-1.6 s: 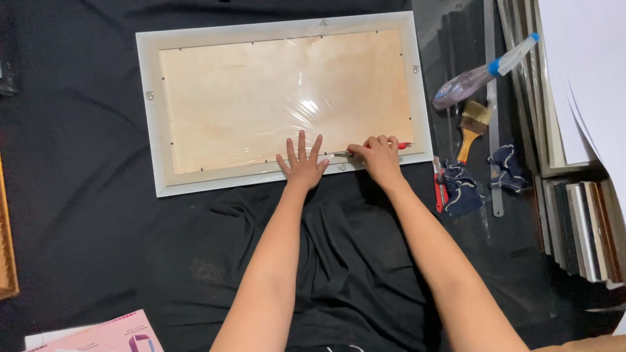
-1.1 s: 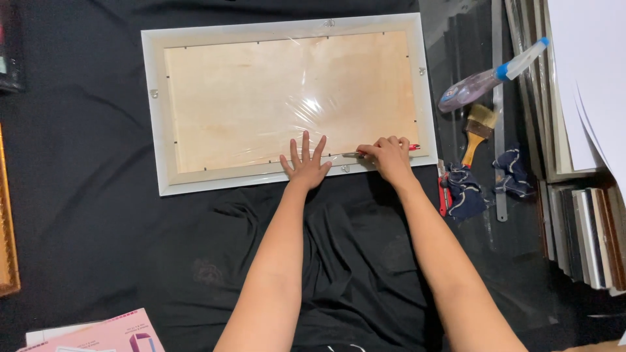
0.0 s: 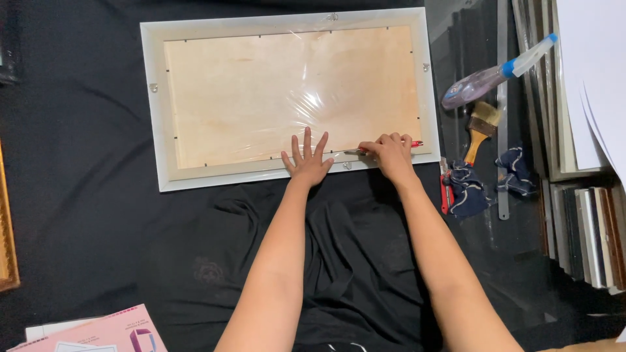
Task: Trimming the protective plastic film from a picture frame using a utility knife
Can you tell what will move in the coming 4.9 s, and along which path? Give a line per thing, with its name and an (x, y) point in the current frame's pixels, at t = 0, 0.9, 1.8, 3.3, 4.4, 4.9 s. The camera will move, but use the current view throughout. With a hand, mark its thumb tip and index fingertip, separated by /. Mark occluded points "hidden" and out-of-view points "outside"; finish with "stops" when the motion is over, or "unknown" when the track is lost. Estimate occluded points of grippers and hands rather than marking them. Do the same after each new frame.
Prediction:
red utility knife: (385, 148) (401, 147) (391, 146) (403, 145) (441, 141) (452, 141)
right hand: (367, 153)/(361, 149) (381, 152)/(375, 148) (371, 152)/(365, 148) (384, 150)/(377, 149) (420, 146)/(416, 143) (430, 146)/(426, 142)

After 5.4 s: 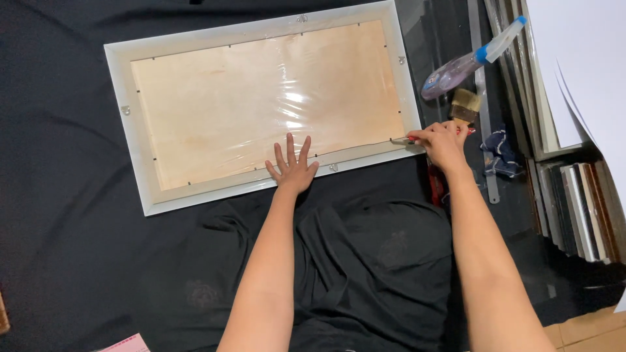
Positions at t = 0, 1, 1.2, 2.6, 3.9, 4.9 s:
red utility knife: (434, 135) (436, 132) (437, 131) (449, 130) (443, 131) (401, 143)
right hand: (415, 140)/(410, 136) (417, 138)/(412, 133) (417, 136)/(412, 133) (424, 134)/(423, 131) (421, 129)/(421, 118) (420, 124)/(412, 121)

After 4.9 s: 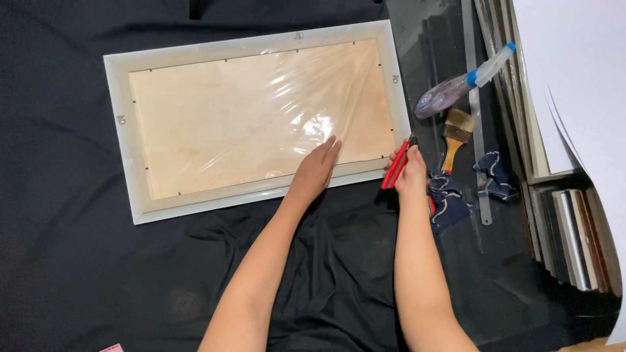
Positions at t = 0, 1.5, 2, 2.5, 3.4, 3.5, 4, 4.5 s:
red utility knife: (398, 161) (186, 66) (180, 65) (178, 63) (186, 63) (187, 62) (202, 59) (201, 60)
left hand: (332, 163)/(340, 140) (181, 169)/(155, 161) stops
right hand: (417, 144)/(410, 140) (166, 77)/(161, 65) (162, 76)/(155, 66) (161, 76)/(154, 67) (167, 75)/(162, 66) (170, 74)/(164, 65) (187, 72)/(180, 63) (183, 72)/(177, 61)

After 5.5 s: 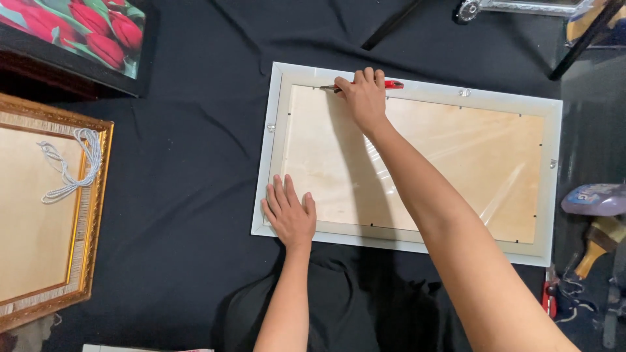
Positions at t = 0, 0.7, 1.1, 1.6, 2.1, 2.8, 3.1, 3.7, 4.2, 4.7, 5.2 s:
red utility knife: (363, 86) (407, 92) (420, 94) (403, 92) (406, 92) (432, 93) (438, 95) (439, 98) (441, 97) (451, 97) (476, 99)
left hand: (308, 192)/(288, 177) (310, 194)/(289, 178) (340, 193)/(328, 171) (367, 192)/(364, 141) (368, 190)/(361, 140) (366, 189)/(360, 140) (366, 190)/(360, 140) (384, 157)/(387, 107) stops
right hand: (341, 94)/(338, 84) (385, 99)/(382, 89) (397, 101)/(394, 91) (378, 98)/(378, 86) (381, 98)/(380, 86) (408, 102)/(406, 89) (412, 102)/(411, 91) (417, 102)/(414, 92) (420, 102)/(416, 91) (428, 104)/(424, 93) (450, 105)/(448, 94)

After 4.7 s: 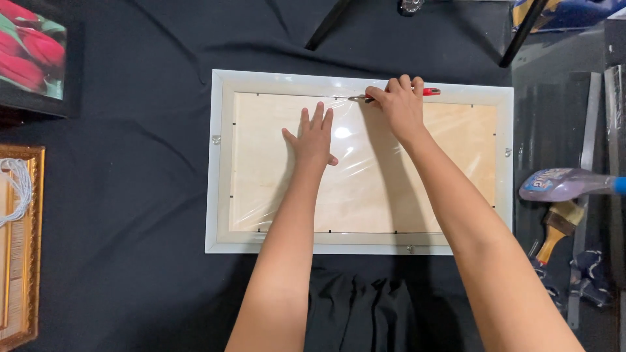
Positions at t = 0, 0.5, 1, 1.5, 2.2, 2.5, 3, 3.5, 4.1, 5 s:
red utility knife: (395, 95) (421, 95) (434, 96) (449, 97) (457, 99) (461, 103) (451, 107) (451, 106) (452, 105) (390, 98)
left hand: (333, 161)/(329, 111) (334, 159)/(330, 111) (332, 159)/(329, 111) (333, 161)/(330, 111) (360, 176)/(372, 138) (374, 194)/(382, 150) (374, 199)/(381, 154) stops
right hand: (374, 103)/(368, 92) (396, 103)/(392, 91) (409, 105)/(406, 93) (422, 104)/(422, 94) (430, 104)/(428, 93) (437, 108)/(433, 97) (427, 109)/(422, 102) (425, 111)/(423, 100) (428, 110)/(423, 101) (368, 104)/(363, 94)

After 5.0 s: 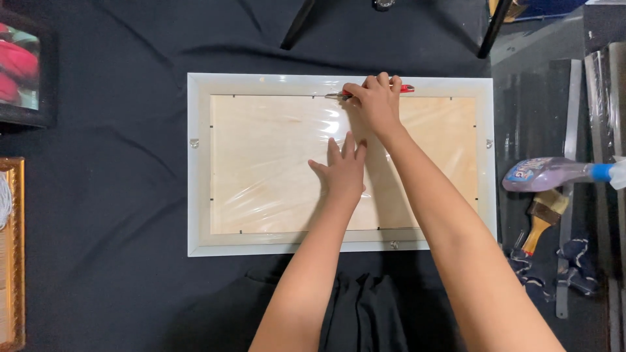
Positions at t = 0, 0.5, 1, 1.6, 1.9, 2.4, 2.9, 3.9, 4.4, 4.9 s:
red utility knife: (372, 92) (435, 95) (441, 105) (442, 101) (463, 100) (485, 102) (490, 102) (461, 101) (496, 100) (510, 107)
left hand: (358, 188)/(361, 146) (357, 189)/(363, 144) (387, 194)/(394, 147) (386, 193)/(394, 146) (387, 192)/(395, 145) (387, 194)/(394, 146) (387, 192)/(390, 141) (385, 193)/(388, 141) stops
right hand: (350, 99)/(345, 89) (409, 104)/(406, 90) (419, 110)/(416, 100) (417, 109)/(415, 97) (436, 107)/(434, 97) (457, 110)/(455, 98) (459, 105)/(461, 93) (437, 107)/(434, 97) (467, 106)/(467, 97) (485, 108)/(484, 97)

